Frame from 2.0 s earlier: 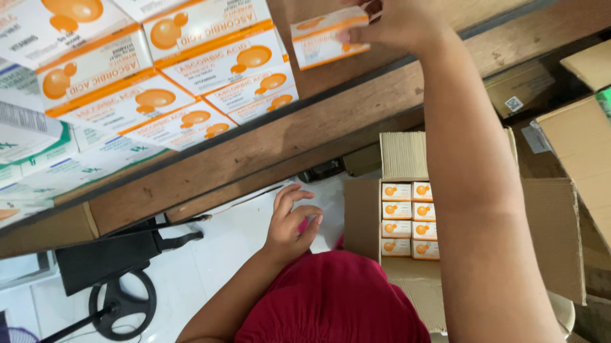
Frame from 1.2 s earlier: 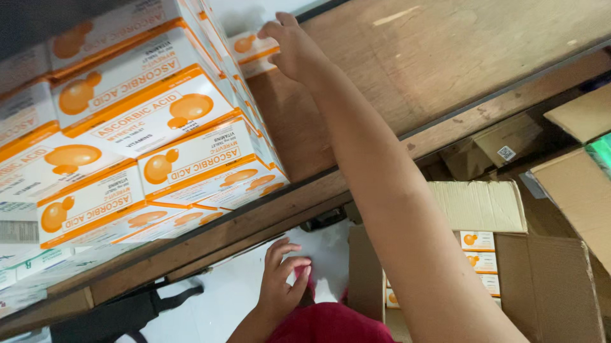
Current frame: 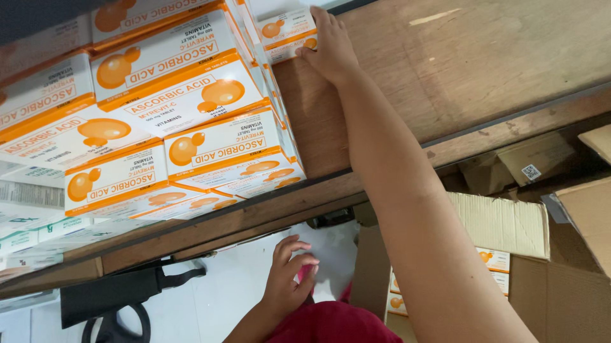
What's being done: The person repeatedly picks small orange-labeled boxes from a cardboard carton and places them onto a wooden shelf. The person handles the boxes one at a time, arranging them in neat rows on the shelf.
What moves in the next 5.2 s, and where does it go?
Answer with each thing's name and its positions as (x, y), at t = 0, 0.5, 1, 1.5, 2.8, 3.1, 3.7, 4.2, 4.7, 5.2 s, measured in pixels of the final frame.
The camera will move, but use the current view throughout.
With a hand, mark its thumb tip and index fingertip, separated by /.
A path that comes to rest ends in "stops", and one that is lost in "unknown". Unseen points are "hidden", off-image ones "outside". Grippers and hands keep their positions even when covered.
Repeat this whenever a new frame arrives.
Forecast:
orange and white ascorbic acid box: (288, 35) (295, 43) (316, 86) (310, 135) (310, 169) (311, 176) (316, 202) (323, 172) (323, 144) (322, 122)
left hand: (315, 270)/(315, 265) (313, 271)/(314, 266) (313, 274)/(311, 266) outside (348, 322)/(353, 318) (330, 287)/(331, 277) (337, 174)/(345, 150) (330, 148)/(333, 117) (349, 191)/(355, 176) (342, 203)/(345, 194)
right hand: (300, 54)/(312, 11) (304, 62)/(317, 21) (334, 94)/(343, 42) (334, 107)/(356, 68) (353, 97)/(358, 101) (354, 106)/(359, 104) (364, 99)/(358, 106) (360, 98)/(354, 95) (344, 123)/(354, 88) (333, 129)/(366, 95)

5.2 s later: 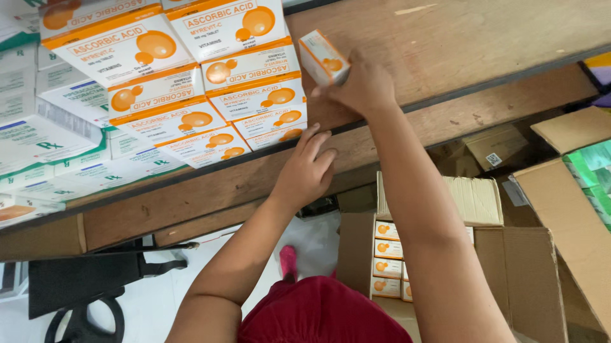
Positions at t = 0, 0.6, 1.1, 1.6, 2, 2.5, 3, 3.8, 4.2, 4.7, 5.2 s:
orange and white ascorbic acid box: (323, 59) (322, 55) (319, 64) (326, 93) (320, 129) (300, 120) stops
orange and white ascorbic acid box: (406, 271) (406, 271) (406, 271) (406, 271) (406, 271) (406, 271) (406, 271) (406, 271) (397, 220) (391, 220) (407, 196)
left hand: (330, 166)/(333, 156) (329, 163)/(330, 159) (323, 167)/(324, 161) (326, 177)/(325, 162) (327, 194)/(329, 181) (324, 212)/(330, 204) (327, 222)/(336, 212) (306, 221)/(315, 211) (303, 227)/(312, 218) (305, 231)/(315, 222) (338, 227)/(343, 185)
right hand: (321, 99)/(353, 68) (314, 94)/(314, 46) (335, 76)/(338, 39) (346, 89)/(342, 62) (354, 114)/(346, 87) (369, 124)/(402, 90) (393, 238)/(414, 226) (358, 240)/(381, 241) (374, 244)/(395, 253) (371, 244)/(392, 243) (392, 225)/(403, 211)

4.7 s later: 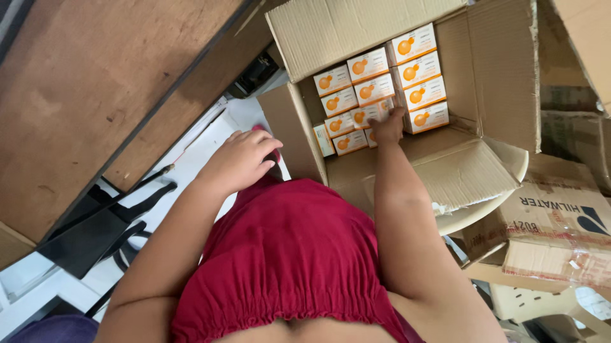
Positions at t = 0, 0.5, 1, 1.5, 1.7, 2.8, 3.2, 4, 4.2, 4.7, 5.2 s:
orange and white ascorbic acid box: (372, 113) hidden hidden hidden hidden outside outside hidden hidden hidden hidden
left hand: (271, 164)/(279, 147) (302, 155)/(286, 93) (288, 165)/(287, 120) (231, 208)/(210, 135) (192, 214)/(182, 164) (191, 179)/(180, 153) (190, 177)/(177, 153) (204, 182)/(196, 154) (245, 165)/(247, 134) (357, 181)/(370, 159) (349, 135)/(354, 116)
right hand: (369, 118)/(393, 107) (379, 111)/(391, 81) (316, 175)/(331, 121) (294, 145)/(311, 79) (292, 39)/outside outside outside unknown

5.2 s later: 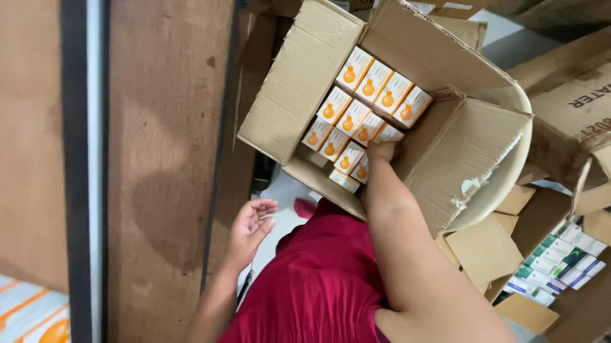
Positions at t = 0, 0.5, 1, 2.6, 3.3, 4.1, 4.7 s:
orange and white ascorbic acid box: (368, 129) (375, 127) (339, 142) (178, 314) outside outside outside
orange and white ascorbic acid box: (352, 118) (352, 118) (352, 118) outside outside stops
left hand: (274, 220)/(272, 201) (307, 177)/(306, 162) (325, 166)/(310, 142) (216, 285)/(210, 262) (189, 314)/(166, 274) (155, 312)/(139, 287) (174, 297)/(161, 286)
right hand: (369, 137)/(389, 141) (359, 137)/(382, 141) (346, 160)/(348, 151) outside outside outside outside

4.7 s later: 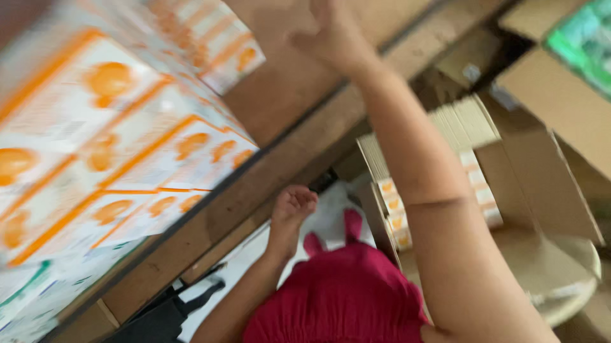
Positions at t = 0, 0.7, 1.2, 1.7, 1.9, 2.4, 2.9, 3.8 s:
orange and white ascorbic acid box: hidden (384, 236) (378, 225) (410, 201) (413, 196) (370, 195) (336, 182) (261, 67)
left hand: (313, 205)/(306, 192) (385, 206)/(382, 193) (380, 204)/(378, 191) (374, 220)/(365, 196) (382, 221)/(372, 184) (354, 226)/(353, 187) (316, 214)/(308, 177) (300, 226)/(298, 204)
right hand: (290, 37)/outside (396, 224)/(397, 221) (375, 221)/(394, 228) (397, 215)/(424, 203) (389, 217)/(432, 208) (394, 211)/(424, 160) (348, 205)/(353, 162) (282, 77)/(274, 29)

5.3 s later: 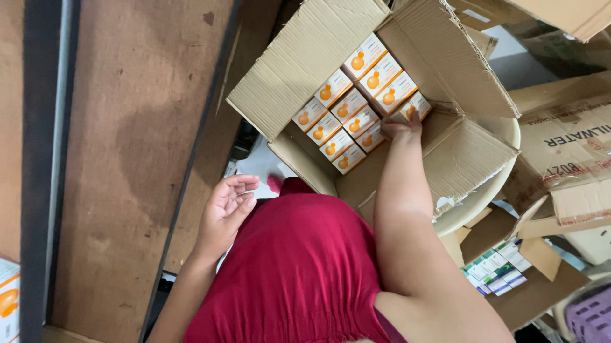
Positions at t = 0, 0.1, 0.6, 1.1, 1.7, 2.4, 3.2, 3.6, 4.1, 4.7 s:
orange and white ascorbic acid box: (411, 110) (413, 108) (264, 106) outside outside stops
orange and white ascorbic acid box: (333, 88) (333, 88) (333, 88) (333, 88) (333, 88) (333, 88) (345, 112) (334, 94) (332, 100) (205, 219)
left hand: (253, 201)/(250, 180) (250, 204)/(249, 183) (245, 210)/(241, 191) (201, 244)/(193, 225) (214, 238)/(209, 220) (236, 232)/(232, 215) (229, 242)/(222, 224) (221, 252)/(215, 235) (224, 243)/(219, 225) (180, 260)/(111, 231)
right hand: (417, 108)/(404, 107) (419, 109)/(405, 106) (289, 143)/(317, 88) outside (223, 90)/(237, 83) (324, 104)/(320, 105) (331, 114)/(333, 110) (339, 79)/(332, 85) (320, 104)/(316, 103) (248, 192)/(238, 169)

